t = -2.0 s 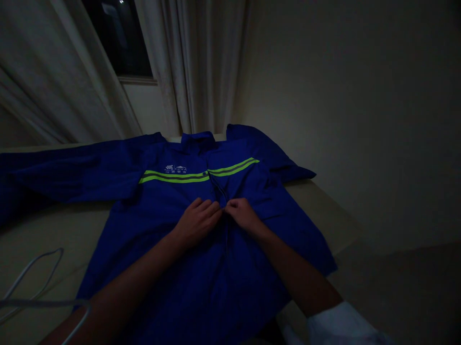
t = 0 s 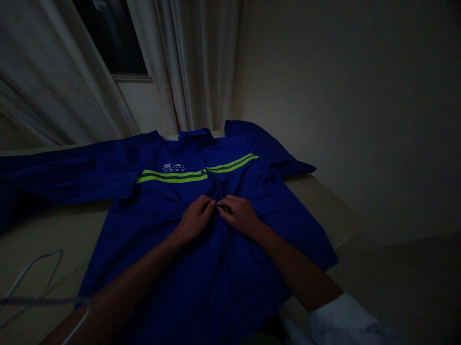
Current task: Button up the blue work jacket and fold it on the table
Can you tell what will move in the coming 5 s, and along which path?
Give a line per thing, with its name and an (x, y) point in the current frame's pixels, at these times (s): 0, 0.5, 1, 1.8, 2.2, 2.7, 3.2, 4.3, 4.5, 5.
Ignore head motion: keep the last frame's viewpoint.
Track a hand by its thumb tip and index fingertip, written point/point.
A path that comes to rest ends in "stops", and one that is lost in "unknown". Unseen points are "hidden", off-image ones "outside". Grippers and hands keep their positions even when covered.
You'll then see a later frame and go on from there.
left hand: (215, 201)/(215, 210) (214, 203)/(214, 212) (215, 203)/(214, 212) (219, 211)/(220, 211) (217, 220)/(225, 223) (234, 225)/(228, 234) (232, 226)/(230, 233) (234, 233)/(228, 243) stops
right hand: (218, 210)/(215, 210) (218, 209)/(217, 210) (218, 208)/(217, 207) (221, 199)/(226, 198) (242, 253)/(234, 250) (232, 251)/(231, 246) (235, 249)/(231, 248) (236, 249)/(231, 249) (235, 250)/(232, 248) (235, 245)/(234, 253)

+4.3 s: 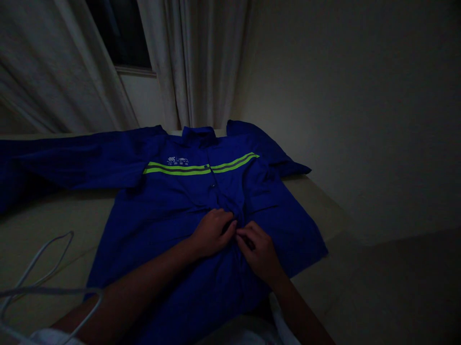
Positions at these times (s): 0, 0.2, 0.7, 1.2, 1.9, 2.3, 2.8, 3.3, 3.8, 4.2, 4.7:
left hand: (236, 223)/(230, 232) (237, 224)/(231, 234) (237, 224)/(231, 233) (238, 222)/(232, 230) (239, 226)/(229, 234) (240, 226)/(232, 232) (238, 238)/(239, 243) (230, 241)/(230, 244) (233, 245)/(232, 239) (232, 243)/(229, 238) (228, 237)/(228, 229)
right hand: (238, 237)/(233, 237) (236, 238)/(234, 236) (237, 233)/(236, 240) (237, 234)/(237, 238) (237, 231)/(241, 236) (236, 229)/(243, 237) (272, 233)/(268, 231) (245, 234)/(241, 236) (243, 235)/(242, 235) (237, 233)/(237, 233) (240, 232)/(239, 235)

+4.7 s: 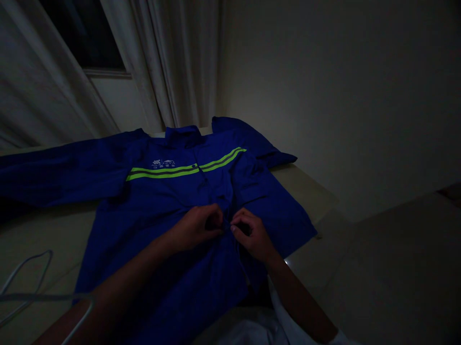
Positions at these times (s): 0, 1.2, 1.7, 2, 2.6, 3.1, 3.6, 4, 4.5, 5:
left hand: (221, 232)/(220, 225) (221, 229)/(220, 231) (220, 232)/(216, 236) (221, 229)/(215, 235) (223, 227)/(217, 234) (219, 226)/(217, 232) (223, 227)/(218, 233) (223, 226)/(218, 233) (218, 228)/(221, 226) (217, 225)/(219, 224)

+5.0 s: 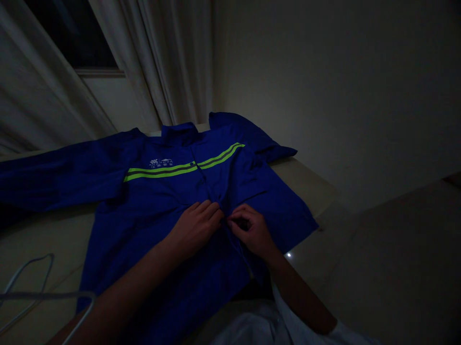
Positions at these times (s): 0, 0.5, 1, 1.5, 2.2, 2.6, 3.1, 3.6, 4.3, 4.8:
left hand: (217, 222)/(218, 221) (219, 221)/(217, 222) (218, 225)/(214, 230) (219, 226)/(214, 231) (221, 224)/(215, 229) stops

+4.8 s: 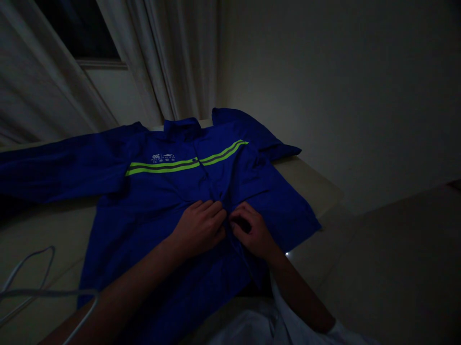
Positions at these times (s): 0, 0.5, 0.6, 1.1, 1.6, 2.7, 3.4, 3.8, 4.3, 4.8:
left hand: (219, 222)/(219, 224) (220, 221)/(215, 224) (219, 221)/(214, 222) (219, 220)/(218, 223) (209, 221)/(212, 217) (209, 204)/(211, 201) (210, 202)/(213, 197) (209, 202)/(215, 189) (210, 202)/(213, 200) (209, 200)/(215, 191)
right hand: (232, 224)/(229, 223) (232, 224)/(227, 223) (232, 223)/(228, 223) (231, 222)/(228, 223) (224, 221)/(228, 226) (220, 196)/(221, 190) (219, 198)/(217, 191) (227, 189)/(223, 180) (225, 211)/(227, 198) (217, 194)/(215, 194)

